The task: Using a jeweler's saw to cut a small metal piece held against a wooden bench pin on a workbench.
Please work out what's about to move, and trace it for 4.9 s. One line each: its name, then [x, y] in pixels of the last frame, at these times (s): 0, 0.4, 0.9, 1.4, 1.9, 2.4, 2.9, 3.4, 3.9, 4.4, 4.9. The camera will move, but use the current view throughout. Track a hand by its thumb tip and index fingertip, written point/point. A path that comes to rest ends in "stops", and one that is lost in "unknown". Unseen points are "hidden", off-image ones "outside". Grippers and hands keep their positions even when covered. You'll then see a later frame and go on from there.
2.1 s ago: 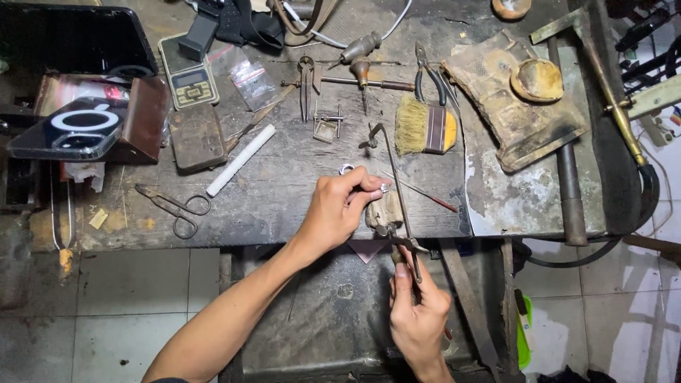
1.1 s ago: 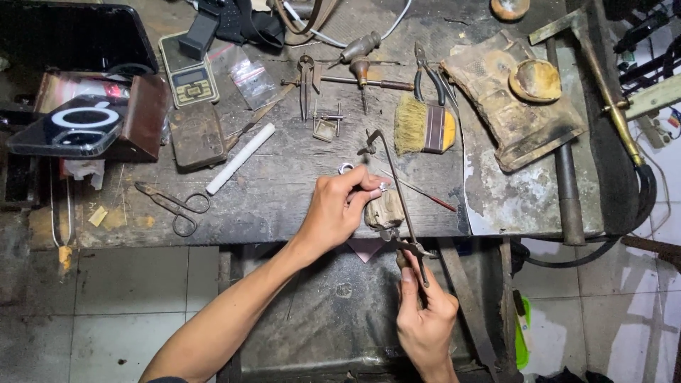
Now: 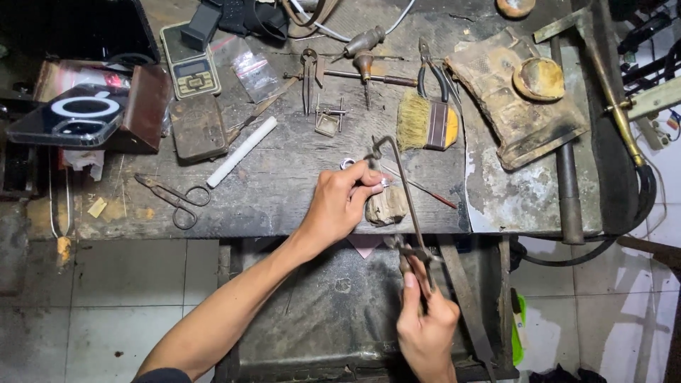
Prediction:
jeweler's saw: [408, 215] [409, 215] [400, 204] [394, 199] [392, 210] [398, 222] [412, 213] [384, 207] [396, 211] [399, 213] [392, 201]
right hand: [409, 281]/[412, 259] [412, 286]/[415, 261] [405, 270]/[409, 241] [400, 263]/[406, 235] [399, 278]/[407, 256] [399, 288]/[403, 264] [403, 286]/[417, 256] [396, 268]/[402, 244] [402, 285]/[410, 260] [404, 280]/[406, 256] [399, 269]/[406, 244]

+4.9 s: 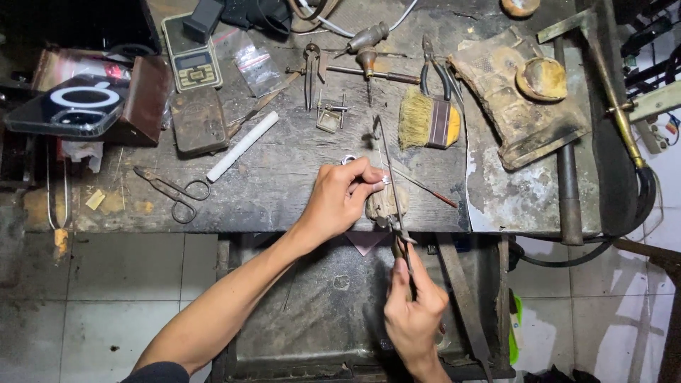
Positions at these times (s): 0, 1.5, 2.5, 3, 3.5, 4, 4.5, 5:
jeweler's saw: [395, 199] [387, 206] [382, 209] [382, 207] [382, 208] [407, 227] [401, 203] [396, 223]
right hand: [400, 266]/[408, 242] [403, 270]/[407, 247] [396, 268]/[401, 244] [398, 267]/[400, 244] [397, 269]/[400, 245] [404, 291]/[412, 273] [397, 266]/[397, 244] [397, 284]/[405, 262]

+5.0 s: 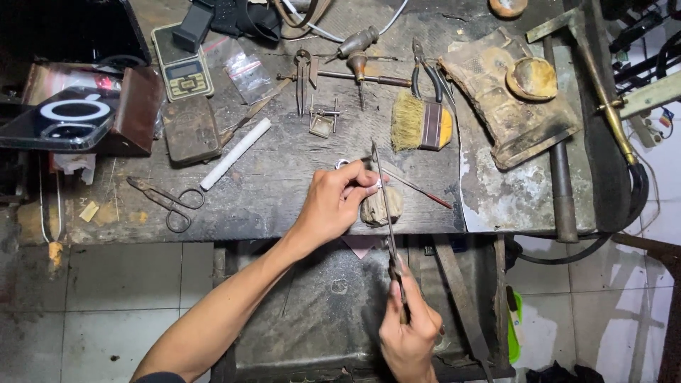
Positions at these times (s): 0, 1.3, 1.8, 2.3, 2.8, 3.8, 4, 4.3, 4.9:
jeweler's saw: [390, 226] [386, 207] [386, 209] [390, 228] [386, 217] [437, 238] [452, 249] [468, 248] [469, 246]
small silver ring: [379, 183] [379, 183] [377, 184] [377, 184] [377, 186] [380, 182] [379, 181] [361, 186] [349, 193]
left hand: [368, 189]/[372, 190] [372, 188]/[372, 191] [372, 188]/[370, 192] [371, 188]/[371, 193] [370, 187]/[369, 194] [377, 189]/[369, 192] [376, 186]/[377, 177] [360, 193]/[362, 181] [357, 280]/[360, 253]
right hand: [393, 287]/[401, 264] [392, 275]/[400, 252] [393, 277]/[397, 248] [398, 297]/[405, 270] [391, 281]/[398, 254] [421, 299]/[431, 278] [433, 305]/[441, 287] [445, 306]/[456, 282] [421, 317]/[445, 279]

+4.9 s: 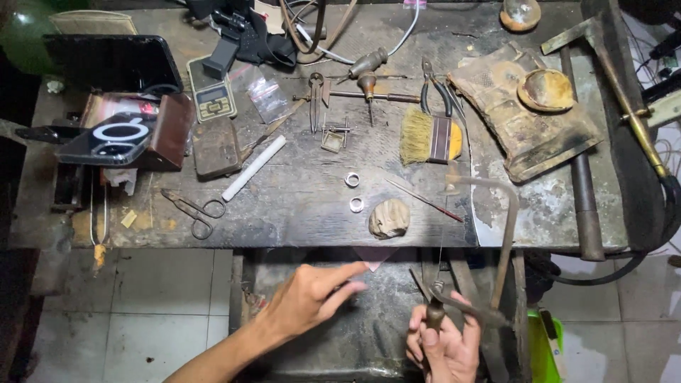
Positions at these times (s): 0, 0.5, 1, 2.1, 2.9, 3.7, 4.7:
jeweler's saw: [479, 261] [448, 265] [421, 268] [433, 266] [409, 236] [385, 221] [382, 221]
small silver ring: [356, 204] [356, 204] [356, 204] [362, 208] [389, 197] stops
white wax stick: [254, 168] [257, 164] [305, 206] [252, 185] stops
left hand: [363, 290]/[366, 264] [258, 181]/[255, 160] [301, 214]/[307, 199] [362, 220]/[370, 199] [381, 199]/[391, 192] [373, 198]/[374, 203] [372, 198]/[371, 207]
right hand: [428, 332]/[455, 294] [413, 324]/[436, 294] [401, 323]/[418, 300] [414, 319]/[431, 296] [401, 296]/[412, 279] [393, 275]/[397, 250] [390, 277]/[395, 251]

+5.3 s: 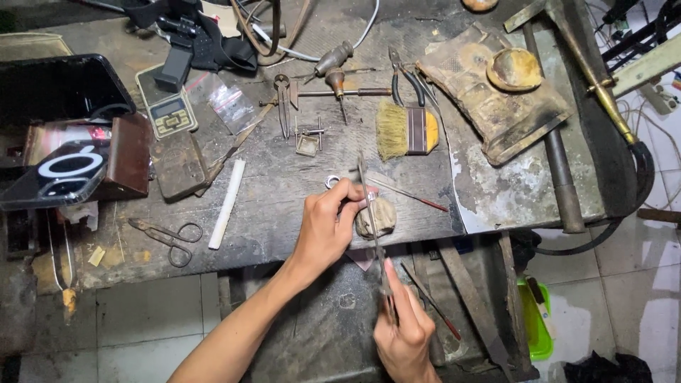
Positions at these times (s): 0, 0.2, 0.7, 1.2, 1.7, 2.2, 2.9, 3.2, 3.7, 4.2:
jeweler's saw: [376, 232] [401, 239] [391, 218] [375, 216] [383, 239] [392, 239] [369, 225] [376, 224] [378, 223] [384, 239]
right hand: [391, 291]/[391, 266] [397, 296]/[402, 282] [388, 278]/[388, 258] [381, 276]/[389, 252] [389, 298]/[396, 274] [392, 299]/[398, 282] [389, 280]/[389, 254] [390, 286]/[392, 257] [383, 281]/[390, 256] [388, 300]/[398, 275]

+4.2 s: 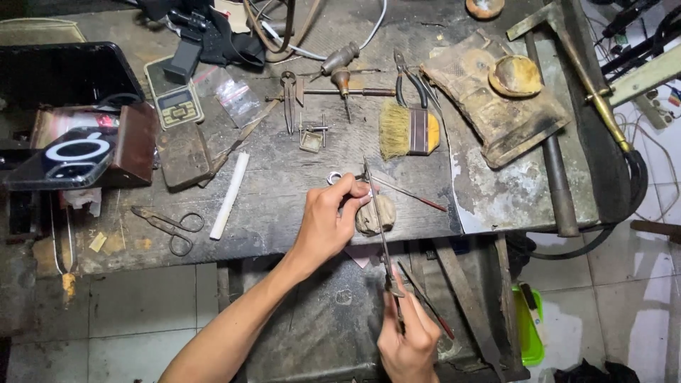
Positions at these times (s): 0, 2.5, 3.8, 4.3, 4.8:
jeweler's saw: [383, 236] hidden [424, 202] [415, 204] [416, 203]
left hand: [359, 195]/[364, 200] [366, 199]/[364, 175] [371, 198]/[373, 186] [369, 200]/[367, 179] [370, 199]/[368, 179]

